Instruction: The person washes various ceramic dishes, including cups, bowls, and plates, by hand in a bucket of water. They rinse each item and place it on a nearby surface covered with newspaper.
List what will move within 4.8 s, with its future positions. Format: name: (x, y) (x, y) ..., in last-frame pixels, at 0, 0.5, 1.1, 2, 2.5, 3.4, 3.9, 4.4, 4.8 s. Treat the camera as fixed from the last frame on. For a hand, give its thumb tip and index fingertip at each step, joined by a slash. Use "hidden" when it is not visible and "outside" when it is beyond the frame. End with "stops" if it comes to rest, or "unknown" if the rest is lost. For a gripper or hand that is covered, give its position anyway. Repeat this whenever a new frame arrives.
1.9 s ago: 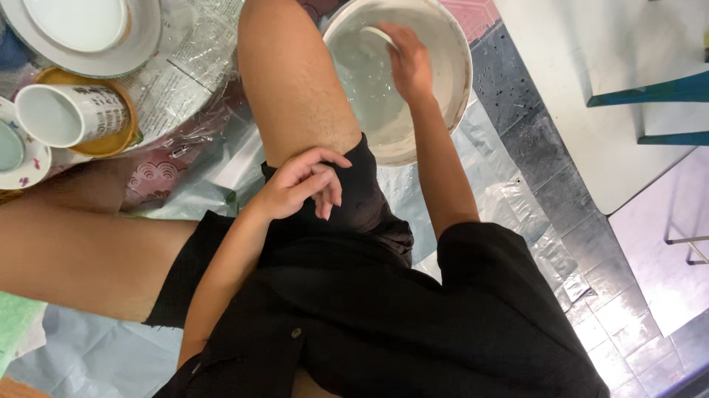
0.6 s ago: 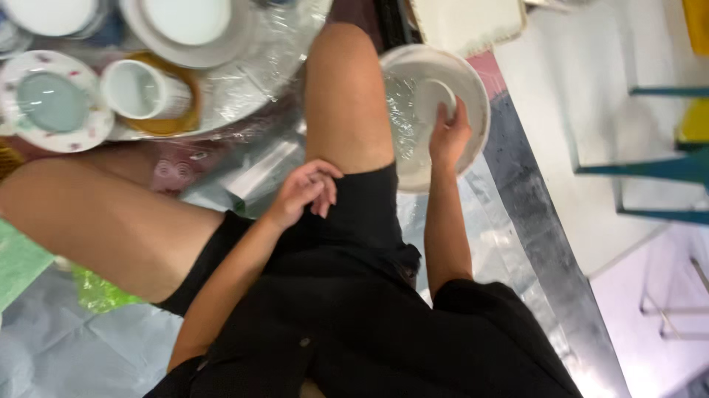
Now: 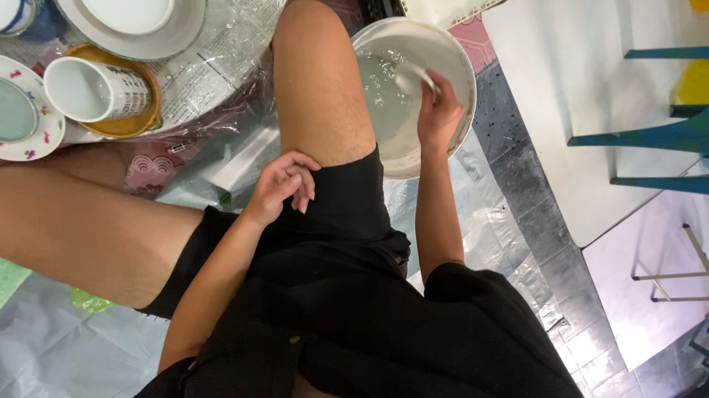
small white saucer: (414, 80) (441, 74) (414, 80) outside (150, 14) (120, 1) stops
left hand: (298, 177)/(315, 170) (300, 175)/(312, 170) (304, 176)/(316, 170) (261, 169)/(255, 150) (271, 172)/(267, 138) (271, 168)/(264, 133) (255, 159)/(251, 133) (231, 165)/(224, 127) (230, 169)/(225, 129)
right hand: (425, 84)/(431, 76) (438, 84)/(433, 76) (421, 84)/(427, 86) outside outside outside outside outside outside

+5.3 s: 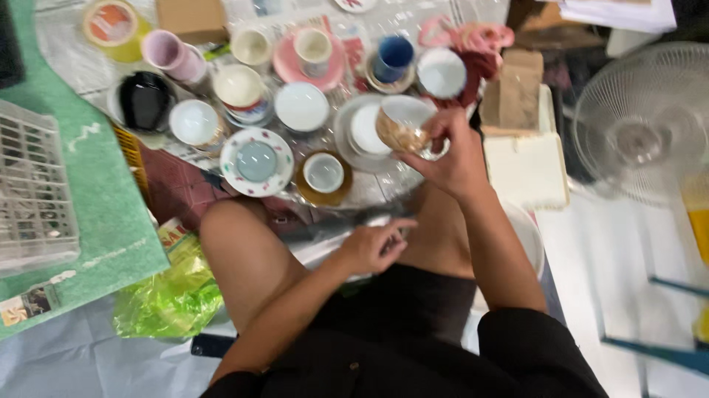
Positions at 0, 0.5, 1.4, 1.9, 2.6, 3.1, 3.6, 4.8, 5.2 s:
golden-brown teacup with white interior: (404, 124) (479, 245) (460, 236) (478, 234) (434, 248) (426, 240) (432, 244) (425, 246) (423, 247)
left hand: (402, 248)/(414, 224) (386, 253)/(394, 232) (385, 242)/(395, 223) (386, 241)/(396, 221) (385, 244)/(397, 212) (383, 249)/(395, 213) (383, 251)/(393, 215) (387, 249)/(406, 226) (388, 248)/(406, 225)
right hand: (396, 150)/(436, 130) (468, 254)/(480, 255) (449, 247)/(452, 244) (476, 243)/(470, 242) (441, 240)/(435, 242) (426, 243)/(423, 241) (442, 239)/(436, 240) (425, 239)/(429, 244) (436, 238)/(427, 243)

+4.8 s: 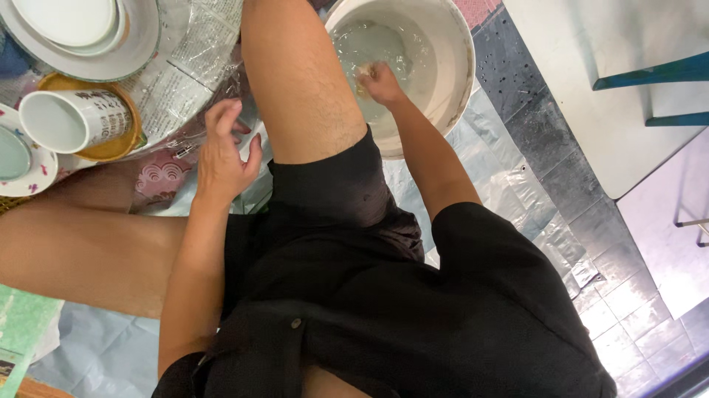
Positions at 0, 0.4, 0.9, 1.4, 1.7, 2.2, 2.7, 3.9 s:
golden-brown teacup with white interior: (363, 77) (363, 78) (367, 63) (366, 53) (366, 76) (360, 72) (360, 79) (411, 56)
left hand: (256, 135)/(236, 100) (253, 135)/(233, 99) (253, 135)/(239, 98) (314, 122)/(324, 108) (319, 126)/(327, 111) (315, 127)/(319, 111) (313, 128)/(307, 113) (317, 151)/(311, 137)
right hand: (357, 70)/(369, 71) (370, 58)/(368, 70) (357, 64)/(369, 62) (358, 66)/(369, 55) (361, 61)/(367, 63) (364, 57)/(363, 62) (358, 63)/(361, 68) (448, 44)/(421, 38)

